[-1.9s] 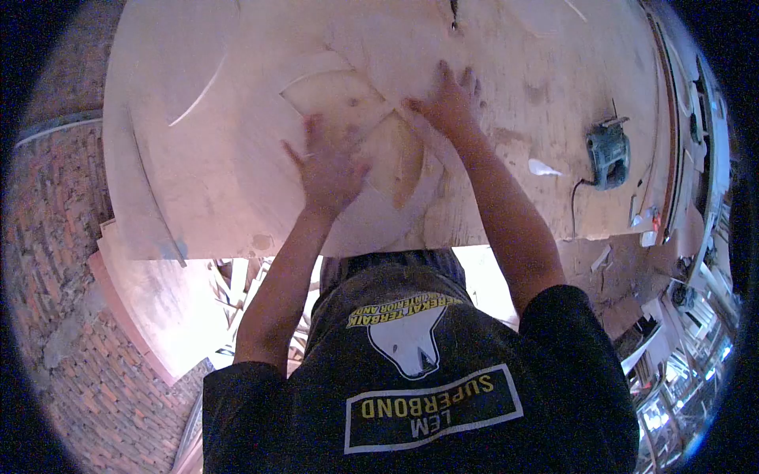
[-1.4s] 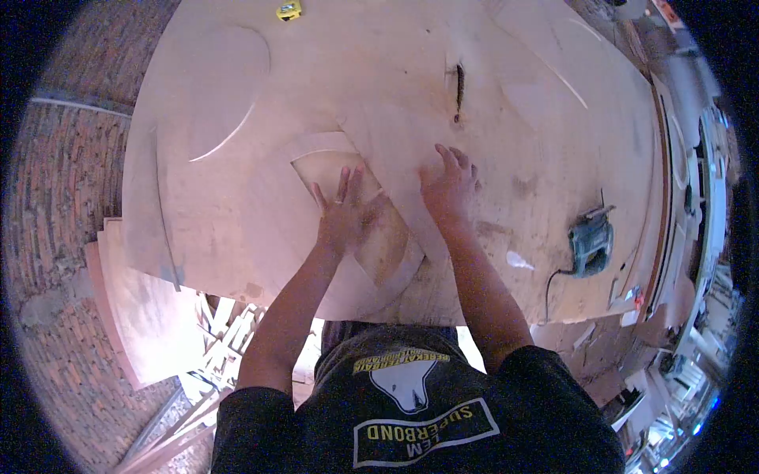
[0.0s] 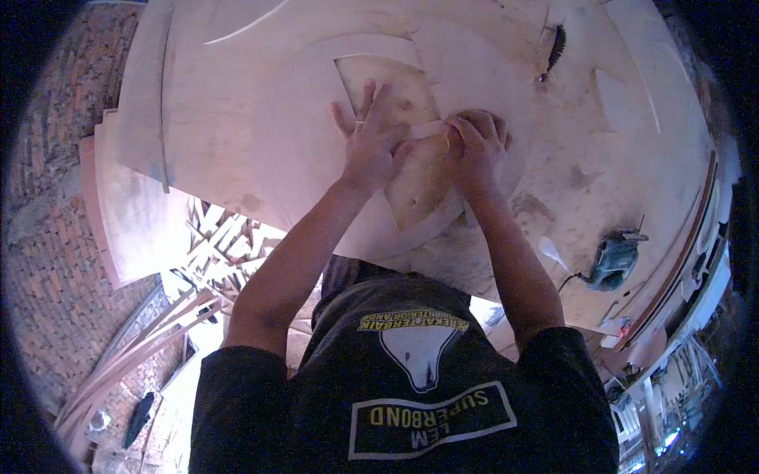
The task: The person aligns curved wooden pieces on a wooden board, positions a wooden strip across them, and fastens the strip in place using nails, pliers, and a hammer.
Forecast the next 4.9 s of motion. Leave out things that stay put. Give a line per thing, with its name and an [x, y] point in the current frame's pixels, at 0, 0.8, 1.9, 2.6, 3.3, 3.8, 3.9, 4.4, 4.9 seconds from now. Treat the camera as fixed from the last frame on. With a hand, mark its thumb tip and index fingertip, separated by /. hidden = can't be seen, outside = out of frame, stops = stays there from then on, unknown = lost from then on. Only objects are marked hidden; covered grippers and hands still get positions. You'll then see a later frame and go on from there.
curved plywood segment: [468, 85] [483, 95] [484, 101] [487, 122] stops
small white glue bottle: [550, 250] [550, 250] [550, 250] [550, 250] [550, 250] [553, 241] [536, 225] [466, 178] [461, 175]
left hand: [411, 146]/[406, 132] [415, 146]/[408, 120] [411, 145]/[405, 133] [412, 144]/[408, 126] [411, 144]/[413, 122] [363, 161]/[332, 117] [346, 172]/[309, 134] [326, 200]/[274, 167] [328, 200]/[272, 165]
right hand: [450, 130]/[452, 123] [438, 153]/[444, 125] [433, 157]/[437, 131] [440, 158]/[444, 132] [510, 270]/[514, 281] [539, 236]/[542, 241] [526, 229]/[526, 234] [461, 192]/[472, 192] [458, 188]/[468, 184]

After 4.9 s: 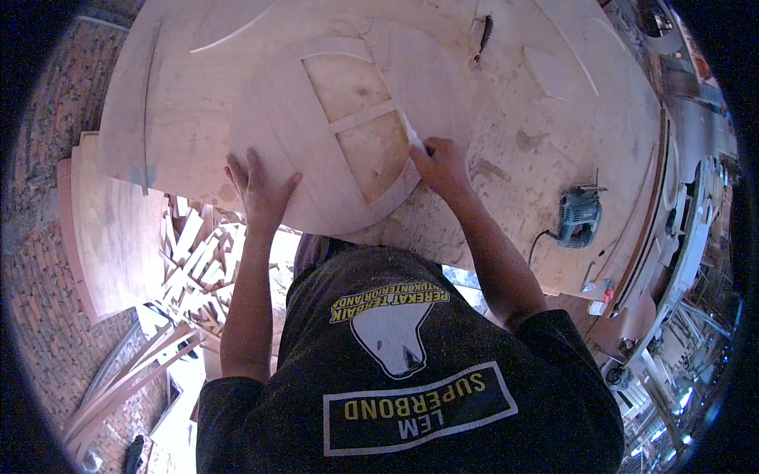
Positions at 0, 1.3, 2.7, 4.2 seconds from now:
right hand: [413, 149]/[422, 149] [413, 146]/[422, 154] [417, 153]/[427, 160] [423, 155]/[432, 165]

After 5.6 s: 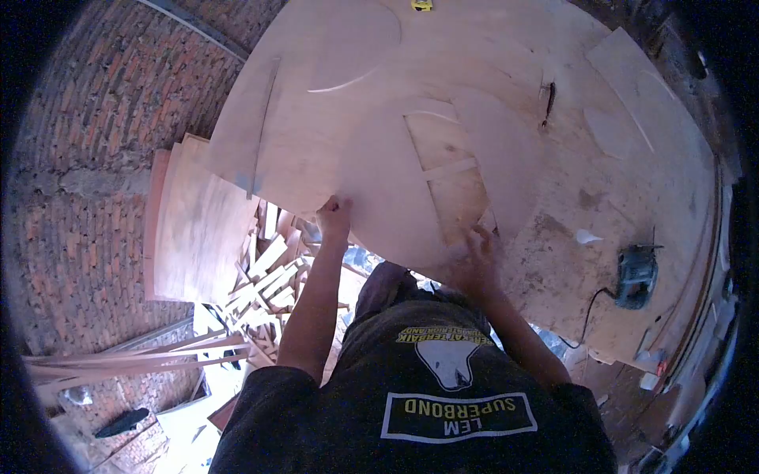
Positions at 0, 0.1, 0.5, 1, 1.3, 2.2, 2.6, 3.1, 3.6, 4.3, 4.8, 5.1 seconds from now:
round plywood frame with crossbar: [425, 178] [424, 176] [412, 174] [397, 209] [386, 226] [462, 213] [414, 193] [418, 197] [430, 184] stops
curved plywood segment: [504, 154] [503, 159] [487, 159] [471, 194] [465, 210] [305, 246] [303, 179] [335, 166] [349, 154] stops
long steel ruler: [262, 128] [262, 128] [262, 128] [262, 128] [262, 128] [262, 128] [262, 128] [262, 128] [262, 128] [262, 128] [269, 116] [263, 110]
left hand: [350, 201]/[347, 200] [349, 198]/[348, 200] [313, 227]/[311, 212] [313, 241]/[309, 234] [298, 254]/[316, 246] [293, 230]/[333, 214] [278, 185]/[295, 173] [318, 160]/[326, 160] [333, 152]/[333, 147] [278, 208]/[272, 207] [258, 161]/[255, 162] [259, 153]/[257, 158]
right hand: [450, 261]/[459, 235] [410, 266]/[421, 223] [373, 261]/[393, 210] [353, 285]/[367, 246] [340, 311]/[354, 269] [568, 406]/[567, 311] [490, 281]/[489, 258] [466, 275]/[472, 265] [472, 258]/[482, 255] [466, 258]/[470, 250] [456, 261]/[461, 255] [416, 291]/[421, 289]

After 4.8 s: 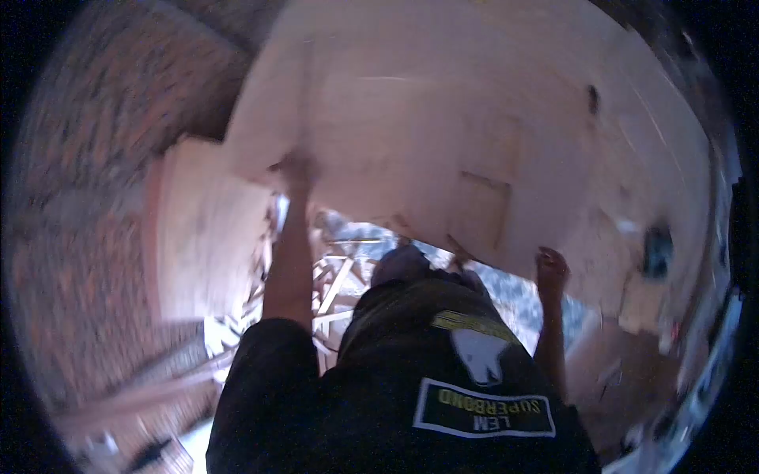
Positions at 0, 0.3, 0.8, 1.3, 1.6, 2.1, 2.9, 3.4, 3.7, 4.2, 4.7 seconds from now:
small white glue bottle: [625, 226] [625, 226] [625, 226] [627, 243] [618, 297] [576, 357] [485, 455] outside outside outside outside
long steel ruler: [305, 107] [304, 99] [392, 78] [577, 208] [574, 210] [560, 214] hidden hidden hidden hidden hidden
left hand: [295, 159]/[289, 160] [300, 150]/[296, 156] [367, 148]/[361, 143] [517, 233]/[515, 221] [520, 228]/[519, 214] [518, 284]/[525, 275] [451, 309]/[449, 304] [516, 395]/[517, 390] [532, 405]/[533, 400] [550, 458]/[552, 454] [538, 460]/[539, 457]
right hand: [539, 256]/[542, 249] [505, 287]/[506, 284] [613, 252]/[620, 257] [620, 237]/[620, 237] [612, 288]/[611, 290] [573, 346]/[572, 348] [486, 451]/[481, 452] outside outside outside outside

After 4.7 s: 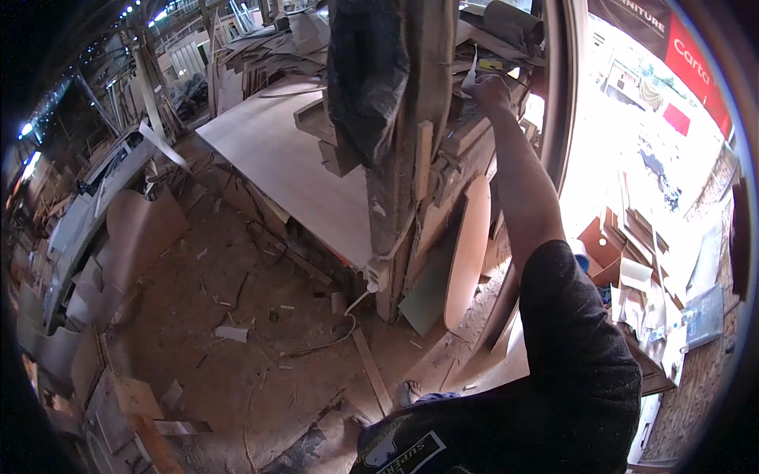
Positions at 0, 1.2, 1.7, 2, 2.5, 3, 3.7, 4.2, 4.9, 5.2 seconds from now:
black plastic bag: [365, 77] [371, 76] [346, 78] [352, 80] [346, 60] [347, 71] hidden hidden hidden hidden
left hand: [350, 442]/[349, 444] [333, 431]/[331, 431] [280, 234]/[318, 236] [271, 156]/[319, 132] [289, 140]/[314, 107] [286, 151]/[322, 110] [298, 388]/[313, 374] outside outside unknown
right hand: [464, 85]/[474, 84] [353, 68]/[356, 60] [337, 60]/[362, 46] [389, 65]/[377, 52] [366, 95]/[337, 84] [352, 81]/[318, 62] [324, 330]/[301, 324] outside unknown

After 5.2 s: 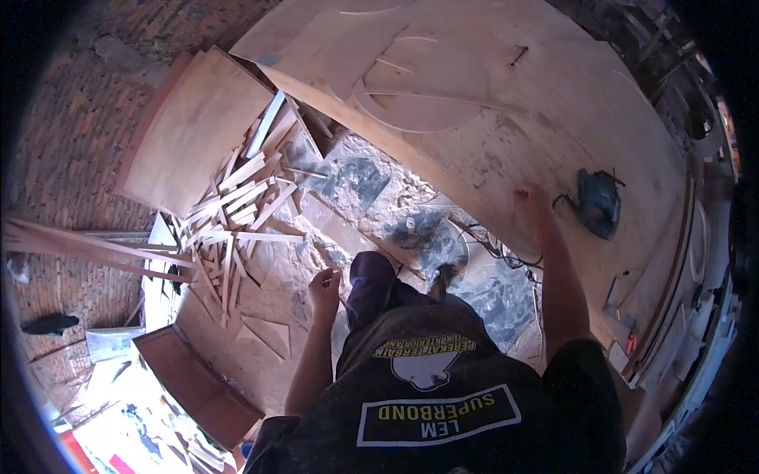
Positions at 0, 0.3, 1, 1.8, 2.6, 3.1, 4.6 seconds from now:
long steel ruler: [448, 97] [448, 97] [454, 93] [392, 74] [401, 86] [432, 88] [401, 75]
left hand: [337, 273]/[333, 271] [342, 157]/[338, 152] [400, 90]/[399, 85] [412, 81]/[411, 86] [327, 39]/[324, 37] [362, 47]/[364, 37] [358, 54]/[368, 49]
right hand: [513, 194]/[516, 191] [515, 160]/[519, 158] [472, 152]/[473, 150] [439, 103]/[448, 95] [459, 98]/[462, 97] [505, 118]/[507, 118] [424, 76]/[431, 72]

